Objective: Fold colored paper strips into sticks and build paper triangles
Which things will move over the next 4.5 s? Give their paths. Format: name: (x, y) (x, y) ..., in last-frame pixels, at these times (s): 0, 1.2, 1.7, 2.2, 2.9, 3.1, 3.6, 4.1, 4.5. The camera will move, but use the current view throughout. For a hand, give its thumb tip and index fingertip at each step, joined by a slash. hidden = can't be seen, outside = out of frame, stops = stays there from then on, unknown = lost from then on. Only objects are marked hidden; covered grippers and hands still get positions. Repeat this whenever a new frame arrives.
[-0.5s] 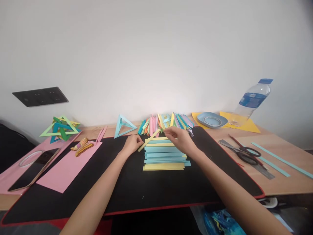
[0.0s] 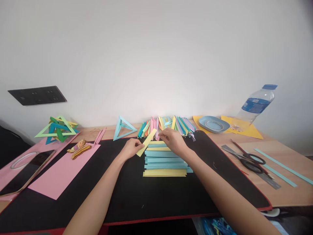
yellow paper strip: (147, 142) (160, 137) (166, 134) (166, 133) (163, 139) (162, 142) (154, 143) (163, 154) (163, 153)
left hand: (146, 145)/(141, 150) (150, 140)/(157, 140) (148, 138)/(154, 139) (151, 141)/(156, 136) (148, 139)/(153, 137) (147, 138)/(150, 138) (147, 138)/(149, 139) (149, 139)/(150, 141) (149, 140)/(150, 142)
right hand: (161, 135)/(157, 137) (152, 142)/(150, 143) (149, 146)/(149, 148) (152, 143)/(151, 145) (156, 136)/(155, 138) (155, 139)/(154, 140) (152, 141)/(151, 142) (150, 143)/(151, 144) (149, 143)/(151, 145)

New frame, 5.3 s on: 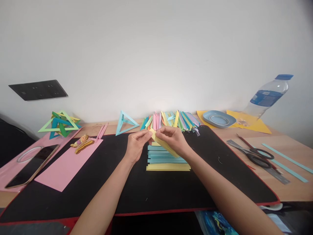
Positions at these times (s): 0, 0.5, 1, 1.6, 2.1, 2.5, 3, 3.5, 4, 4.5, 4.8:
yellow paper strip: (165, 145) (165, 145) (165, 146) (166, 146) (169, 150) (169, 150) (167, 148) (171, 154) stops
left hand: (153, 134)/(155, 136) (152, 134)/(154, 136) (153, 134)/(154, 136) (148, 129)/(153, 138) (154, 135)/(149, 146) (154, 135)/(148, 145) (154, 135)/(149, 144) (156, 139)/(151, 147) (156, 137)/(153, 146) (157, 139)/(153, 148) (157, 140)/(153, 148)
right hand: (155, 133)/(157, 137) (155, 134)/(157, 138) (155, 135)/(156, 138) (156, 135)/(157, 138) (155, 137)/(158, 141) (156, 136)/(159, 140) (156, 135)/(160, 139) (156, 141)/(155, 137) (157, 137)/(157, 136) stops

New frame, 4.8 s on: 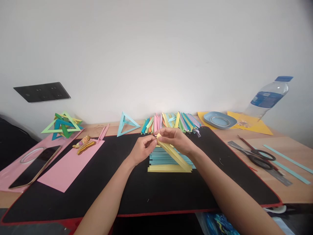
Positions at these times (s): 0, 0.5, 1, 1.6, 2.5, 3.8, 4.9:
yellow paper strip: (173, 153) (172, 155) (149, 154) stops
left hand: (159, 141)/(154, 149) (159, 141)/(155, 148) (157, 135)/(160, 144) (158, 137)/(157, 149) (157, 137)/(156, 149) (158, 137)/(159, 151) (154, 134)/(160, 146)
right hand: (159, 139)/(155, 135) (159, 141)/(157, 138) (157, 135)/(159, 134) (157, 137)/(156, 134) (158, 138)/(157, 134) (160, 132)/(156, 128) (158, 134)/(156, 132)

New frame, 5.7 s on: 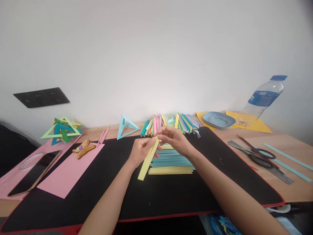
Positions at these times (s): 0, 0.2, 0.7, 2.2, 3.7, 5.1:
right hand: (158, 136)/(157, 135) (158, 136)/(157, 133) (156, 137)/(155, 141) (157, 136)/(160, 139) (157, 135)/(155, 139) (158, 136)/(158, 143)

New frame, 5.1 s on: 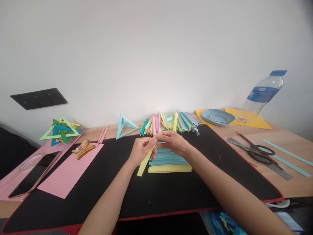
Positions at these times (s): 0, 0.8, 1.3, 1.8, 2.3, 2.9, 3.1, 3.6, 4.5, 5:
yellow paper strip: (147, 157) (149, 160) (161, 132) (159, 126) (160, 130) (165, 131) (166, 131) (157, 134) (156, 139) (156, 140)
left hand: (158, 139)/(157, 151) (158, 140)/(157, 152) (158, 139)/(160, 146) (149, 132)/(154, 136) (151, 134)/(156, 135) (152, 135)/(156, 137) (152, 135)/(158, 135) (155, 136)/(158, 138) (153, 136)/(155, 136) (154, 137)/(154, 138)
right hand: (156, 135)/(156, 142) (154, 135)/(156, 141) (171, 117)/(171, 124) (174, 116)/(173, 121) (168, 125)/(166, 126) (152, 142)/(155, 145) (153, 141)/(155, 144) (156, 138)/(156, 139) (157, 135)/(157, 137) (157, 136)/(158, 139)

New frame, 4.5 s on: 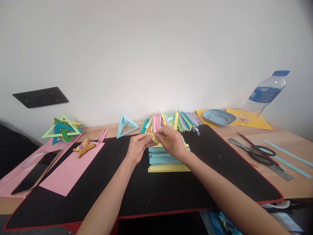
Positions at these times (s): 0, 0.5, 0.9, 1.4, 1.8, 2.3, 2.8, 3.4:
yellow paper strip: (156, 138) (156, 139) (157, 140) (157, 140) (161, 141) (162, 142) (165, 145) (167, 146)
left hand: (154, 136)/(155, 136) (154, 136)/(155, 138) (155, 137)/(156, 138) (154, 136)/(155, 138) (154, 135)/(154, 145) stops

